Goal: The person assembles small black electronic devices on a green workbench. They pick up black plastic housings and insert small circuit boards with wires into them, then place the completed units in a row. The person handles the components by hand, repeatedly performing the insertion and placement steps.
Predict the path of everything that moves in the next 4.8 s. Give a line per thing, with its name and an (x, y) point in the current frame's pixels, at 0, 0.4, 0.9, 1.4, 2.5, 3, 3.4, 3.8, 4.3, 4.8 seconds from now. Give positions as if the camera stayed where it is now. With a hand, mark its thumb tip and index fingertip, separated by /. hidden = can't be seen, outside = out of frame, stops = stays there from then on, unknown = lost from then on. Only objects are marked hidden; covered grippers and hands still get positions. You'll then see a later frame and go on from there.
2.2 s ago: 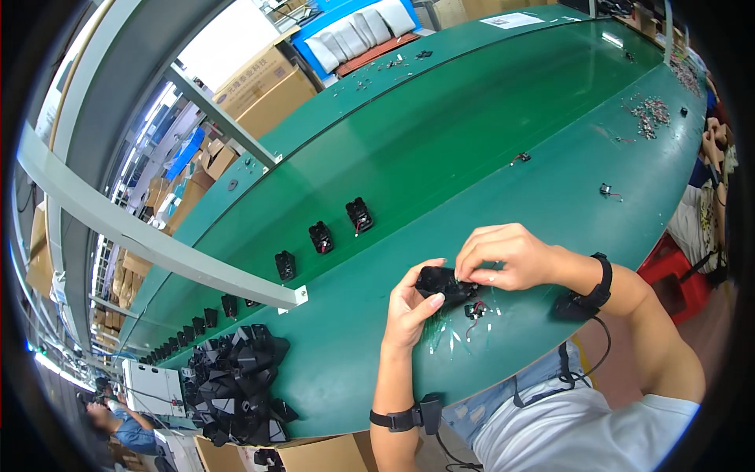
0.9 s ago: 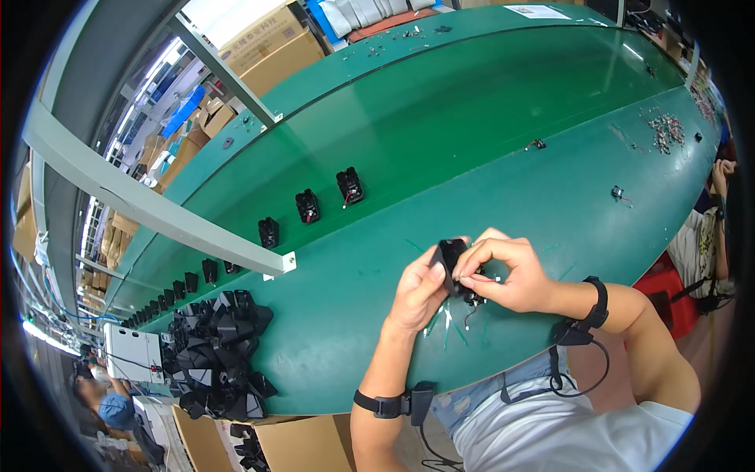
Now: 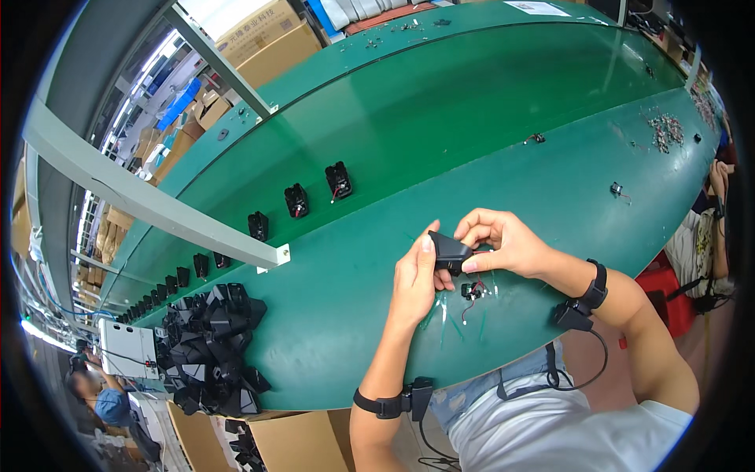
black plastic housing: (449, 253) (452, 255) (372, 182) (366, 159) (330, 178) stops
black plastic housing: hidden hidden hidden hidden hidden hidden hidden hidden (389, 277) (407, 242)
bunch of black plastic housings: hidden hidden hidden (235, 314) (244, 334) (301, 320) (349, 297) (363, 287) (337, 301) (337, 301)
small circuit board with wires: hidden hidden hidden hidden hidden hidden hidden (467, 264) (464, 265) (463, 246)
left hand: (424, 236)/(438, 226) (433, 236)/(441, 221) (272, 282)/(239, 275) (255, 341)/(212, 333) (283, 352)/(234, 348) (337, 333)/(276, 312) (360, 331)/(320, 287) (390, 308)/(366, 267) (389, 291)/(372, 290) (402, 231)/(396, 232)
right hand: (463, 266)/(456, 238) (470, 266)/(464, 258) (386, 203)/(387, 187) (384, 170)/(376, 156) (250, 334)/(236, 306) (312, 313)/(297, 278) (391, 279)/(371, 251) (479, 223)/(468, 212) (460, 265)/(465, 251) (459, 254)/(458, 238)

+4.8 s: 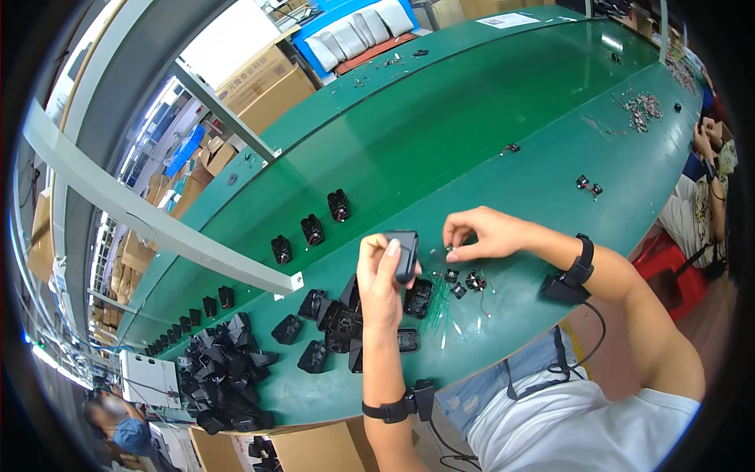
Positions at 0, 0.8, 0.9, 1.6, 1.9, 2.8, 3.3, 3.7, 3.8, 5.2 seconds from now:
black plastic housing: (401, 254) (438, 245) (436, 244) (443, 244) (446, 247) (444, 244) (437, 246) (443, 255) (440, 258) (339, 212)
small circuit board with wires: (452, 253) (459, 235) (456, 237) (456, 252) (458, 257) (458, 257) (454, 259) hidden hidden hidden
left hand: (395, 244)/(391, 246) (465, 276)/(433, 231) (463, 274)/(426, 227) (467, 271)/(426, 230) (468, 274)/(433, 230) (461, 269)/(430, 224) (461, 270)/(427, 224) (475, 271)/(435, 236) (475, 271)/(434, 237) (433, 258)/(421, 248)
right hand: (451, 261)/(450, 248) (463, 243)/(460, 234) (465, 245)/(463, 236) (466, 258)/(458, 251) (467, 261)/(460, 257) (467, 260)/(463, 255) (467, 275)/(457, 260) (469, 254)/(458, 261) (466, 252)/(454, 260) (438, 223)/(434, 213)

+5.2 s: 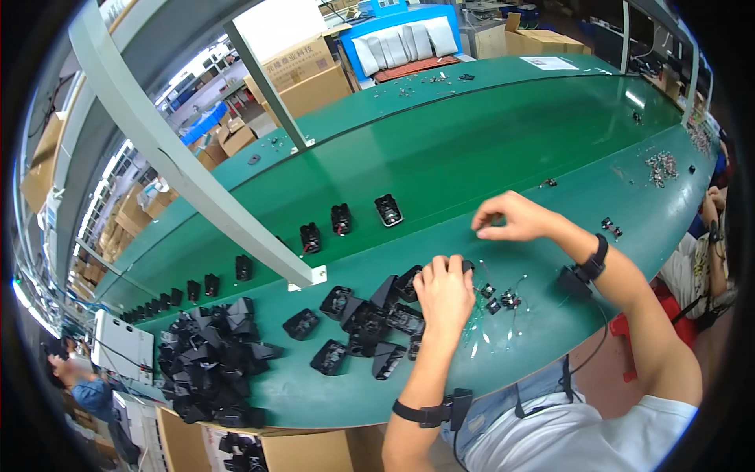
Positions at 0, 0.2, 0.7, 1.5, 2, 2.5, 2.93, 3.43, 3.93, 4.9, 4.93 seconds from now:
black plastic housing: (465, 269) (466, 249) (478, 244) (518, 245) (516, 245) (525, 243) (530, 251) (518, 250) (524, 242) (395, 203) (399, 203)
small circuit board with wires: (487, 290) (487, 290) (479, 288) (502, 268) (504, 261) (513, 273) (496, 299) (483, 295) hidden hidden hidden
left hand: (467, 271)/(457, 259) (462, 254)/(447, 246) (461, 259)/(442, 243) (501, 284)/(489, 263) (501, 293)/(477, 246) (488, 294)/(490, 259) (482, 270)/(496, 258) (465, 263)/(476, 254) (472, 260)/(468, 238) (467, 310)/(436, 263) (464, 313)/(435, 263)
right hand: (480, 237)/(476, 227) (501, 279)/(494, 257) (485, 288)/(492, 276) (508, 268)/(506, 262) (512, 265)/(515, 256) (519, 276)/(526, 268) (502, 302)/(507, 294) (502, 311)/(497, 299) (506, 290)/(499, 268) (403, 223)/(384, 200) (407, 223)/(389, 200)

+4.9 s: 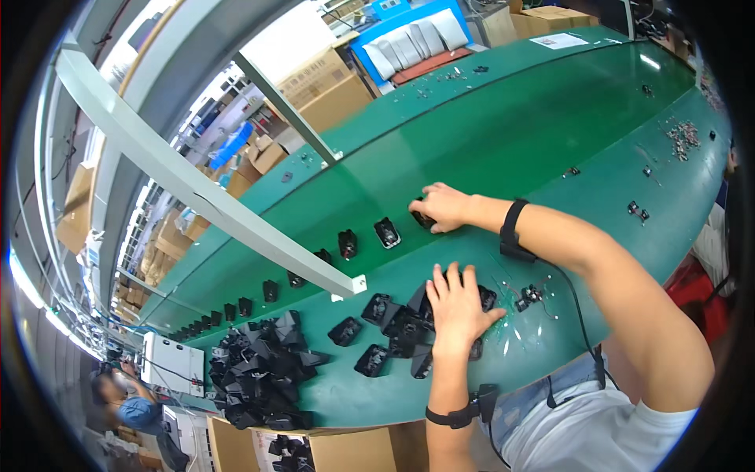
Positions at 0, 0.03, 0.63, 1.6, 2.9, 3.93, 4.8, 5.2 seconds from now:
black plastic housing: (422, 214) (426, 213) (381, 235) stops
black plastic housing: (485, 299) (485, 299) (477, 270) (508, 277) (515, 284) (520, 265) (532, 264) (524, 267)
small circuit board with wires: (521, 304) (521, 304) (521, 304) (525, 258) (526, 266) (525, 280) hidden hidden
left hand: (500, 308)/(468, 266) (497, 312)/(466, 266) (489, 275)/(463, 258) (508, 290)/(497, 267) (521, 274)/(523, 268) (530, 295)/(501, 242) (532, 285)/(518, 245) (529, 283)/(518, 246)
right hand: (434, 228)/(414, 208) (438, 228)/(418, 208) (520, 298)/(520, 278) (527, 257)/(520, 257) (533, 271)/(530, 261) (527, 284)/(529, 279) (534, 262)/(528, 259) (533, 261)/(528, 259)

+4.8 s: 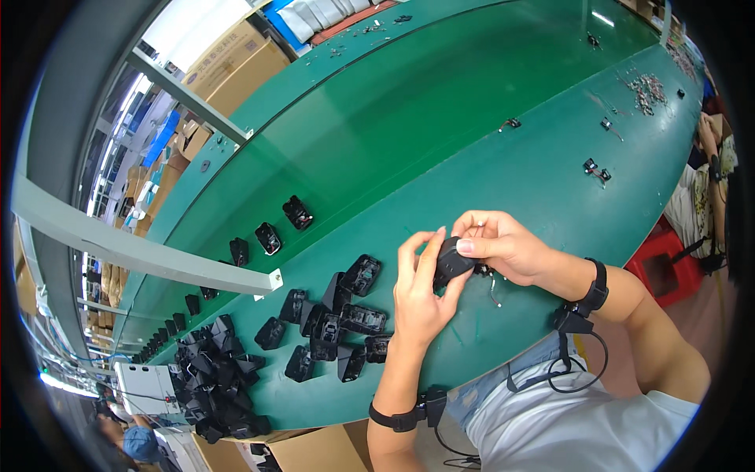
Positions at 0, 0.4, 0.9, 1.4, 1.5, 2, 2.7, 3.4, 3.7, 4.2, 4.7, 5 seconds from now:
black plastic housing: (452, 261) (428, 275) (311, 201) (306, 214) stops
black plastic housing: (362, 274) (362, 274) (367, 267) (372, 259) (382, 259) (395, 256) (422, 268) (425, 269) (425, 267) (431, 259) (431, 268) (416, 258)
small circuit board with wires: hidden hidden (475, 270) (475, 270) (475, 270) (451, 254) (448, 250) (449, 259) (441, 257) (445, 236) (445, 242) (444, 242)
left hand: (464, 270)/(439, 226) (460, 267)/(441, 226) (397, 273)/(360, 244) (389, 255)/(358, 241) (400, 253)/(368, 235) (411, 253)/(384, 231) (441, 260)/(432, 248) (447, 262)/(435, 240) (441, 260)/(429, 240) (445, 264)/(420, 230) (416, 282)/(417, 248) (431, 268)/(406, 244)
right hand: (461, 248)/(454, 241) (459, 246)/(454, 242) (341, 211)/(327, 196) (404, 213)/(397, 195) (461, 236)/(458, 214) (457, 265)/(444, 245) (461, 257)/(442, 233) (456, 263)/(445, 245) (449, 263)/(445, 246) (453, 233)/(450, 222) (453, 244)/(449, 231) (454, 246)/(451, 232)

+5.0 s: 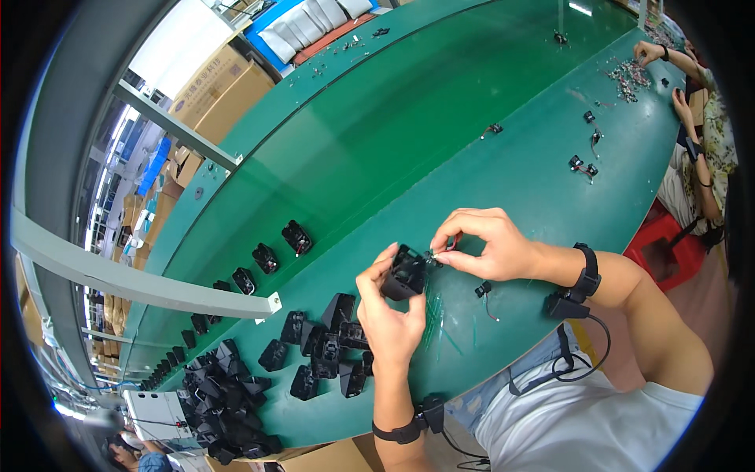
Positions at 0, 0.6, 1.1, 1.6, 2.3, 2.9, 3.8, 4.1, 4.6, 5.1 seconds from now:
black plastic housing: (406, 273) (424, 278) (428, 270) (422, 262) (413, 266) (416, 275) (322, 241) (308, 232) (294, 239) (294, 239)
black plastic housing: hidden hidden hidden hidden (338, 310) (338, 310) (351, 294) (355, 290) (371, 277) (408, 274)
small circuit board with wires: (431, 256) (439, 265) (434, 280) (431, 270) hidden hidden hidden hidden hidden hidden
left hand: (422, 281)/(395, 259) (433, 290)/(413, 256) (407, 270)/(417, 247) (401, 266)/(417, 252) (400, 256)/(407, 272) (413, 253)/(418, 282) (355, 269)/(341, 286) (364, 290)/(339, 286) (362, 265)/(353, 261) (428, 273)/(405, 245)
right hand: (442, 258)/(438, 245) (451, 270)/(444, 256) (446, 282)/(438, 274) (447, 283)/(433, 263) (442, 277)/(448, 255) (444, 260)/(458, 249) (355, 246)/(358, 226) (325, 238)/(314, 225) (434, 229)/(416, 225) (444, 252)/(440, 249)

